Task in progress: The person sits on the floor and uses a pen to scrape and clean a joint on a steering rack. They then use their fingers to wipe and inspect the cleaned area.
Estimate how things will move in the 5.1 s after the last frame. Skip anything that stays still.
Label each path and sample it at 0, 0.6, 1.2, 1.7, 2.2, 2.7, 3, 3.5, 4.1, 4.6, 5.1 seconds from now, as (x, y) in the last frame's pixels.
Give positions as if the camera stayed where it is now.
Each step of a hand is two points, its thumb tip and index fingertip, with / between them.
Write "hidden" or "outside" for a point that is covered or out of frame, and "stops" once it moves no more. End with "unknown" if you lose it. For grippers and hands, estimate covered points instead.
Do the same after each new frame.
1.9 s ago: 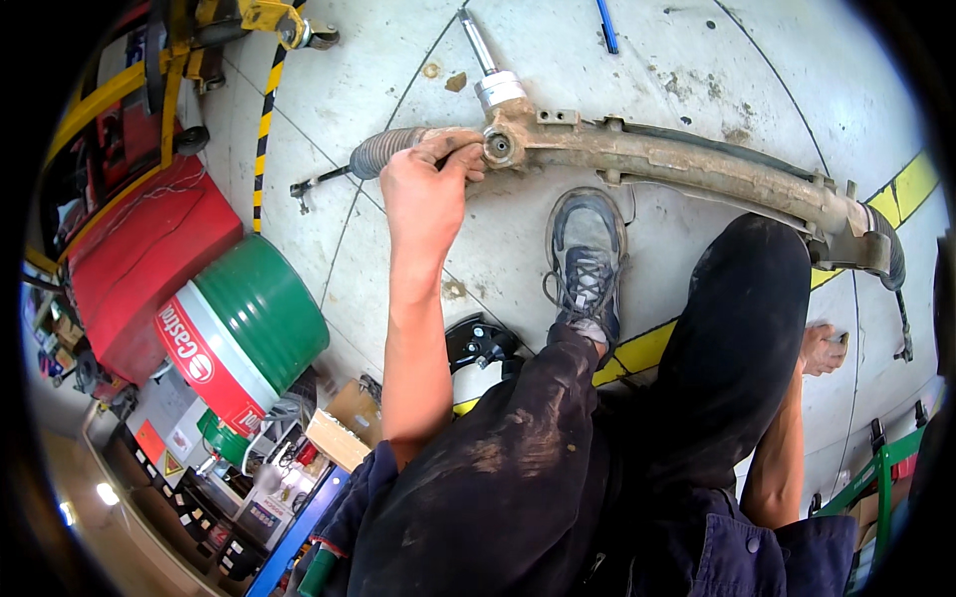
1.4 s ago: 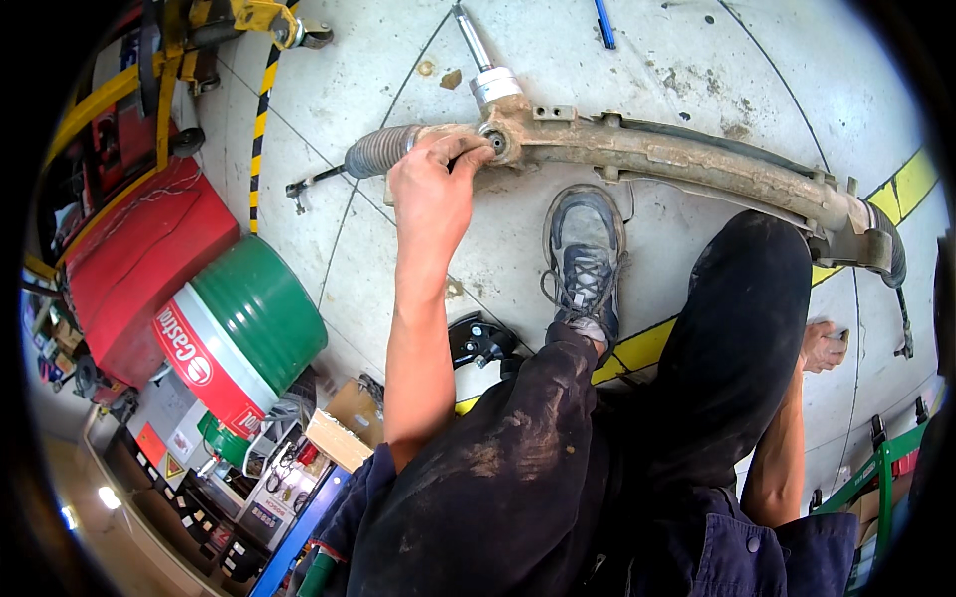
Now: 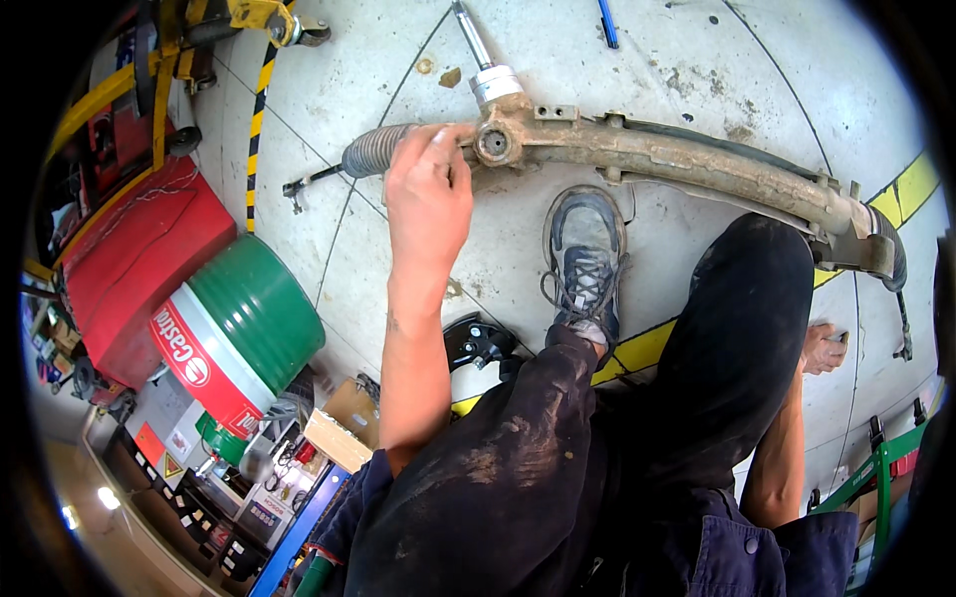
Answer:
left hand: (464, 154)/(466, 122) (488, 181)/(496, 145) (482, 181)/(501, 141) (489, 173)/(499, 147) (466, 153)/(458, 139) (459, 163)/(484, 139) (465, 167)/(487, 143) (452, 155)/(451, 145) (655, 94)/(648, 70) (727, 143)/(738, 138) (703, 82)/(706, 80)

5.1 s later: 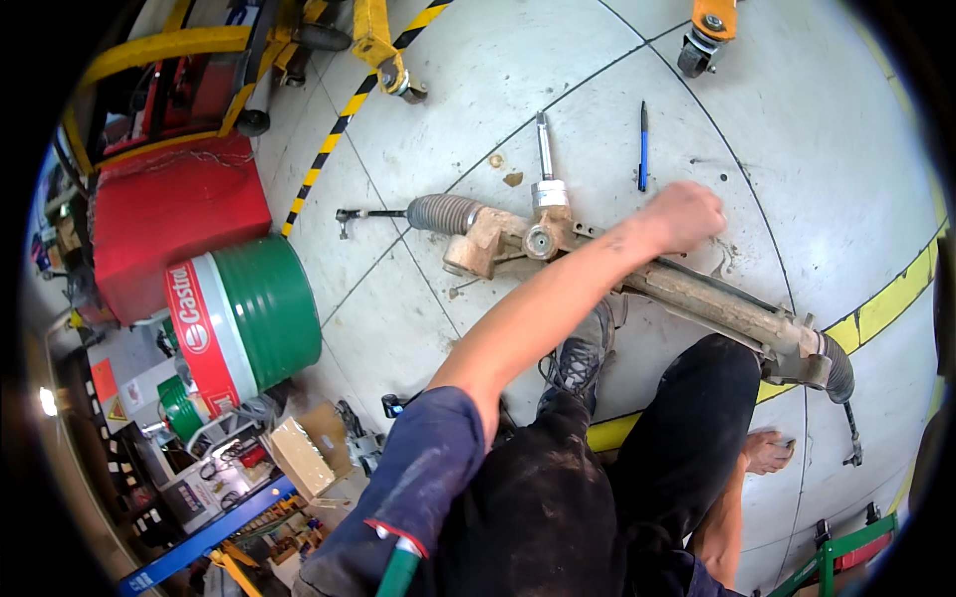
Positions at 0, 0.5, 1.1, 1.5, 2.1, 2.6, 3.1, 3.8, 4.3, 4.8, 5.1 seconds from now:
left hand: (704, 227)/(706, 227) (499, 206)/(508, 193) (569, 208)/(575, 209) (569, 208)/(564, 207) (556, 193)/(564, 189) (475, 193)/(479, 191) (489, 207)/(490, 200) (488, 213)/(493, 205) (520, 185)/(521, 163) (411, 271)/(404, 272) (471, 278)/(465, 268)

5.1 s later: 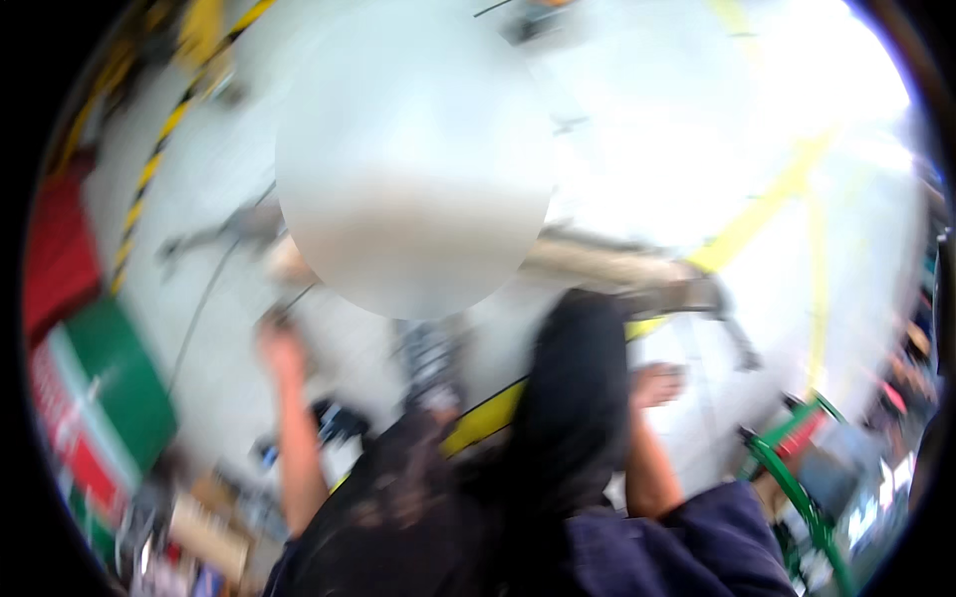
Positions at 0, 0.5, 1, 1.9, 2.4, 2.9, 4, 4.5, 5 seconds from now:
left hand: (289, 320)/(280, 311) (279, 337)/(281, 328) (295, 342)/(294, 332) (301, 350)/(305, 342) (290, 314)/(295, 306) (314, 251)/(323, 243) (333, 249)/(330, 231) (325, 251)/(330, 230) (325, 285)/(318, 248)
right hand: (661, 367)/(680, 374) (640, 364)/(661, 367) (641, 362)/(662, 364) (655, 362)/(670, 366) unknown

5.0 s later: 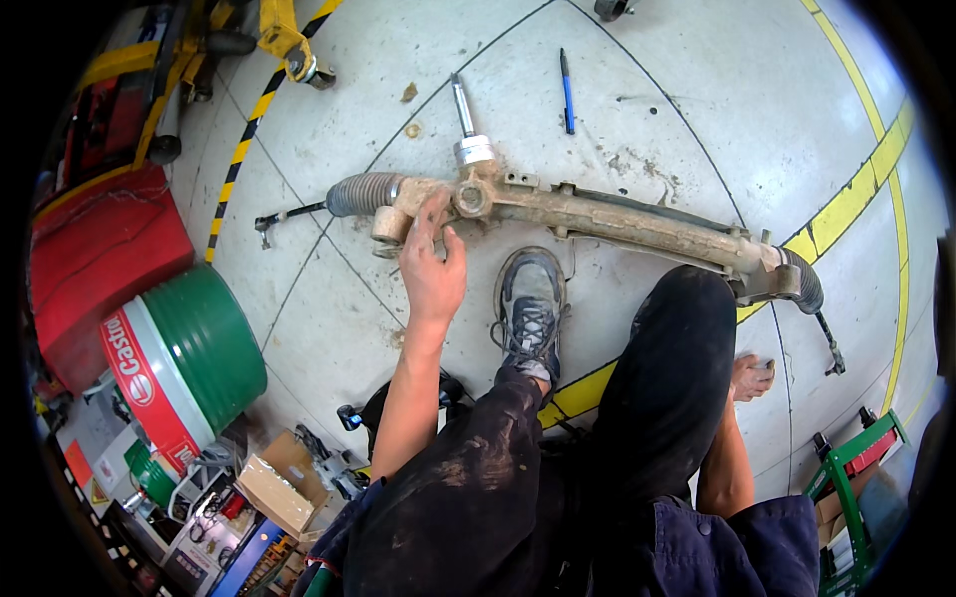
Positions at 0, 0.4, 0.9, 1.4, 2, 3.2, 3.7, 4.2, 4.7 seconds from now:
left hand: (449, 228)/(444, 191) (449, 219)/(469, 185) (445, 223)/(467, 194) (445, 223)/(463, 192) (450, 226)/(467, 198) (445, 226)/(469, 194) (443, 226)/(467, 196) (450, 243)/(460, 203) (436, 229)/(457, 201)

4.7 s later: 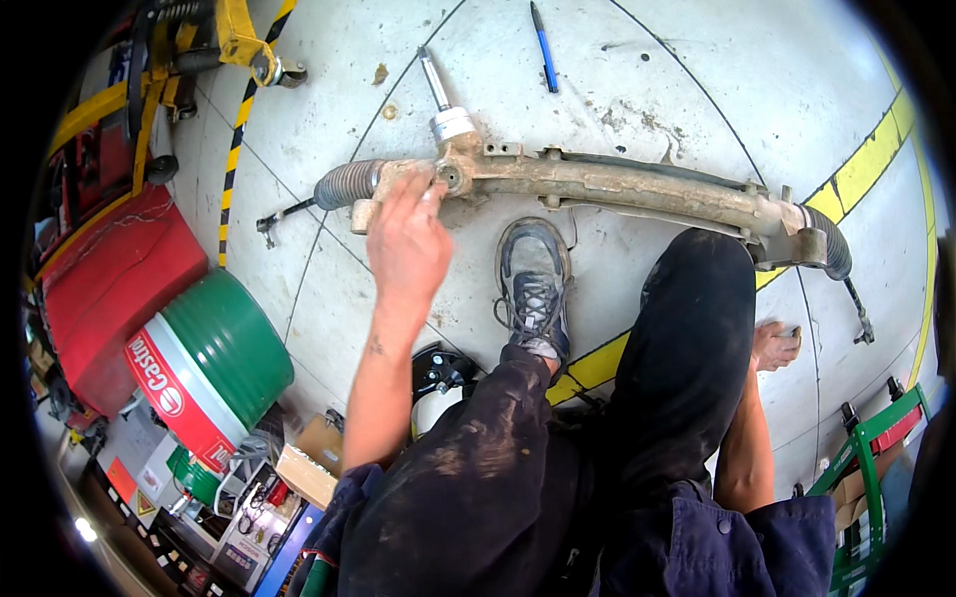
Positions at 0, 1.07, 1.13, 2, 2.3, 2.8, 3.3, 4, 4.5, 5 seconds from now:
left hand: (421, 213)/(440, 181) (340, 278)/(334, 273) (367, 296)/(356, 292) (426, 259)/(391, 258) (405, 244)/(372, 241) (386, 220)/(370, 195) (401, 277)/(377, 260) (393, 266)/(388, 247) (392, 265)/(393, 255) (347, 256)/(348, 251)
right hand: (784, 325)/(798, 332) (785, 313)/(799, 317) (784, 308)/(798, 311) (792, 278)/(807, 275) (795, 283)/(810, 284) (792, 310)/(805, 316) (794, 315)/(807, 321) (795, 317)/(807, 324) stops

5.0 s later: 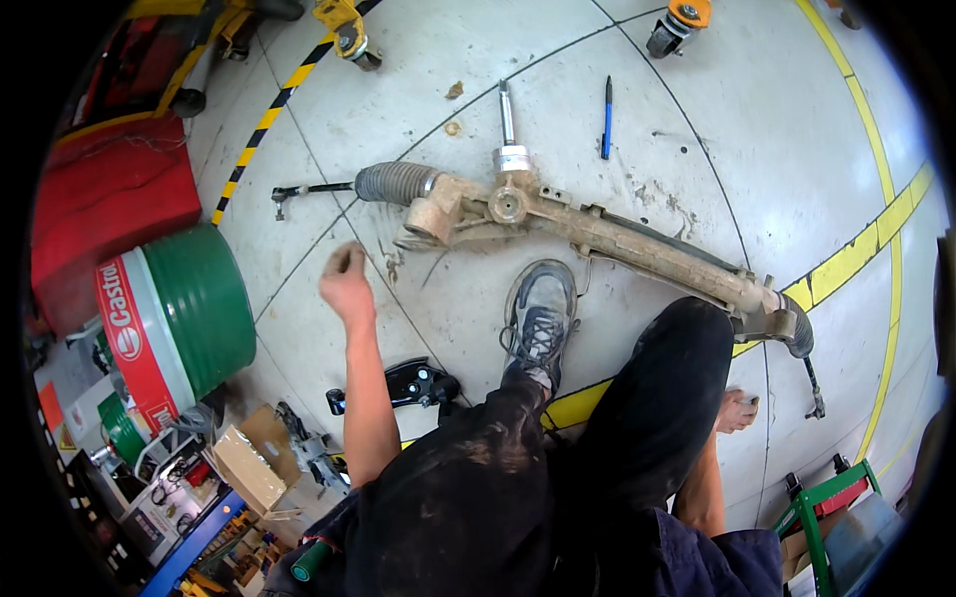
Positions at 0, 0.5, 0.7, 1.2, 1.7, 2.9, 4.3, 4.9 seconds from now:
left hand: (365, 249)/(367, 245) (485, 222)/(483, 210) (495, 215)/(493, 204) (496, 219)/(494, 194) (485, 236)/(507, 195) (489, 221)/(505, 189) (501, 210)/(499, 190) (462, 234)/(490, 211)

